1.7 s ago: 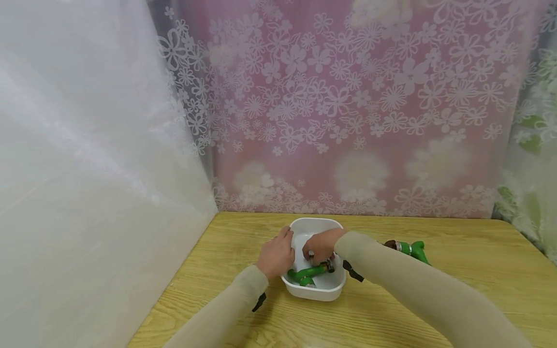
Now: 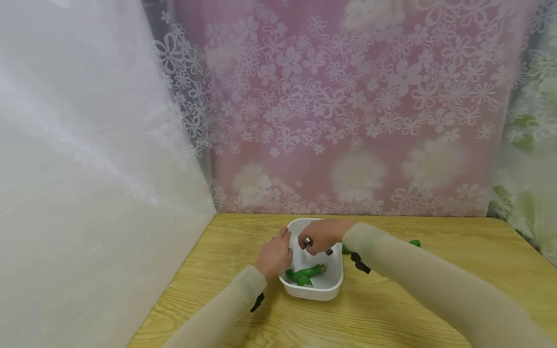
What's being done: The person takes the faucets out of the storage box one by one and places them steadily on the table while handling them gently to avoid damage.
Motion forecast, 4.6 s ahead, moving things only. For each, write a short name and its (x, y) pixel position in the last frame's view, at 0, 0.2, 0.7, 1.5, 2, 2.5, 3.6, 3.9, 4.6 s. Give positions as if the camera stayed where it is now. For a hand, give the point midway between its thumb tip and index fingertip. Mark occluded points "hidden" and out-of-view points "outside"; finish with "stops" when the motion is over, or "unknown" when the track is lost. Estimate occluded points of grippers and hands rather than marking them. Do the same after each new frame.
silver metal faucet: (317, 244) (320, 242) (338, 242) (375, 245) (395, 247) (412, 246) (442, 250) (447, 253) (447, 255)
right hand: (311, 252) (315, 250) (333, 251) (367, 253) (388, 253) (406, 252) (434, 254) (438, 256) (438, 258)

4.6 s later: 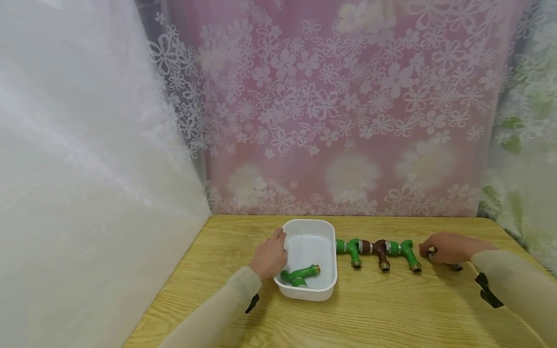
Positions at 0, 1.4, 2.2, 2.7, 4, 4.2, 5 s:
right hand: (430, 257) (429, 255) (409, 248) (376, 247) (322, 265) (316, 268) (302, 282)

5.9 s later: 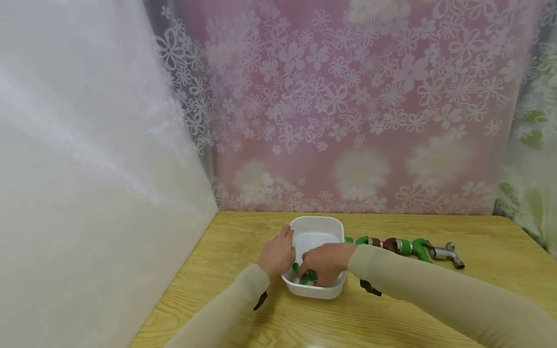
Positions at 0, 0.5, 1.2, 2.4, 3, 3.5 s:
green faucet with brass tip: (307, 275) (312, 266) (324, 250) (380, 244) (406, 242) (429, 243)
right hand: (313, 284) (318, 273) (329, 257) (379, 251) (404, 247) (425, 246)

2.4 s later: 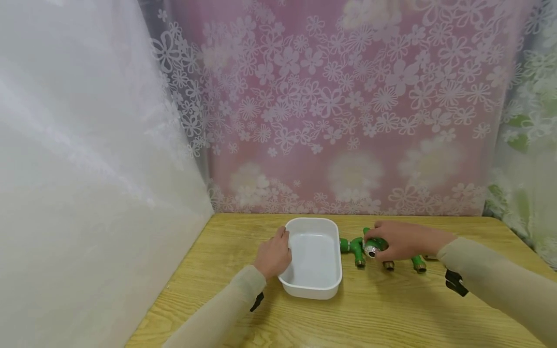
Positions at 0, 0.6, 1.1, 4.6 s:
green faucet with brass tip: (373, 245) (399, 242) (421, 243) hidden
right hand: (372, 251) (396, 247) (417, 246) unknown

